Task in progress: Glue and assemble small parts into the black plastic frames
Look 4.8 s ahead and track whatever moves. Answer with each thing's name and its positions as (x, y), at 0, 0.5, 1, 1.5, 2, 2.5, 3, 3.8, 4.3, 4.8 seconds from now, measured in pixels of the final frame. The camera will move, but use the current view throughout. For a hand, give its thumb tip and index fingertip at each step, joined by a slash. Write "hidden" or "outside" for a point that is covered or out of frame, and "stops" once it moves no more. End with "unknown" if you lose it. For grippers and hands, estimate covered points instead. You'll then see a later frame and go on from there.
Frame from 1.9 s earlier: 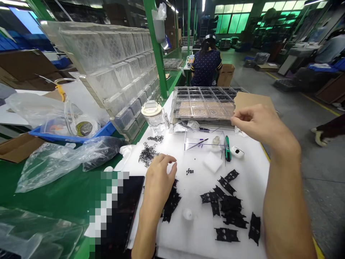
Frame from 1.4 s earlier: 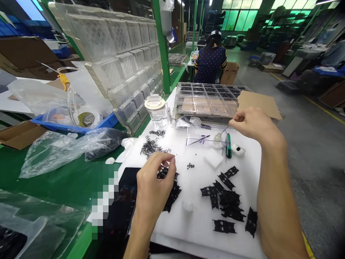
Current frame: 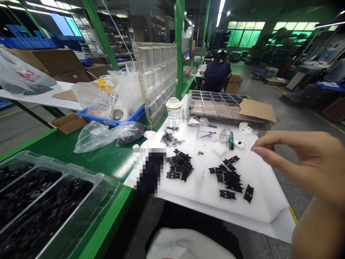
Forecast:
black plastic frame: (249, 194) (249, 194) (250, 192) (258, 197) (259, 194) (260, 192) (237, 175) (191, 141) (168, 134) (170, 131)
right hand: (256, 150)/(258, 151) (258, 182)/(257, 181) (246, 195)/(248, 185) (254, 195)/(257, 183) (257, 195)/(261, 183) (257, 192)/(265, 182) unknown

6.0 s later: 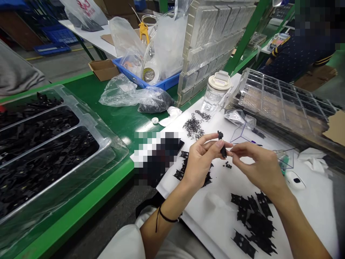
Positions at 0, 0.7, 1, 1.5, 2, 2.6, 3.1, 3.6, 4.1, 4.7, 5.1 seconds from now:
black plastic frame: (222, 145) (232, 153) (236, 153) (229, 150) (228, 153) (231, 151) (232, 152) (231, 153) (231, 151) (234, 153) (233, 152)
left hand: (224, 140)/(221, 138) (236, 148)/(235, 144) (237, 145)/(235, 152) (232, 151)/(230, 146) (237, 156)/(231, 142) (235, 159)/(235, 146) (237, 161)/(239, 141) (236, 160)/(241, 143) (238, 157)/(237, 148) (238, 163)/(238, 148) (236, 162)/(237, 147)
right hand: (233, 155)/(231, 154) (247, 150)/(247, 147) (249, 152)/(249, 153) (250, 152)/(248, 154) (241, 156)/(242, 158) (238, 155)/(239, 158) (239, 154)/(238, 156) (240, 155)/(238, 156) (242, 150)/(239, 152) (238, 155)/(235, 153) (237, 155)/(236, 154)

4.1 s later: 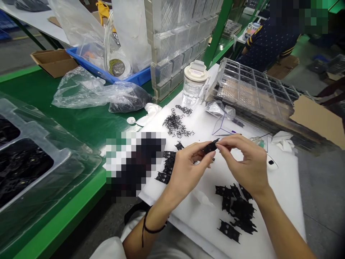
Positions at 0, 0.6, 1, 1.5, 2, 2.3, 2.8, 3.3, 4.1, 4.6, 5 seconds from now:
right hand: (221, 145)/(218, 148) (218, 151)/(214, 149) (217, 150)/(216, 149) (218, 152)/(217, 151) (218, 152)/(216, 147) (220, 148)/(218, 146) (220, 144)/(217, 146) (219, 144)/(216, 145) (220, 147)/(217, 147) stops

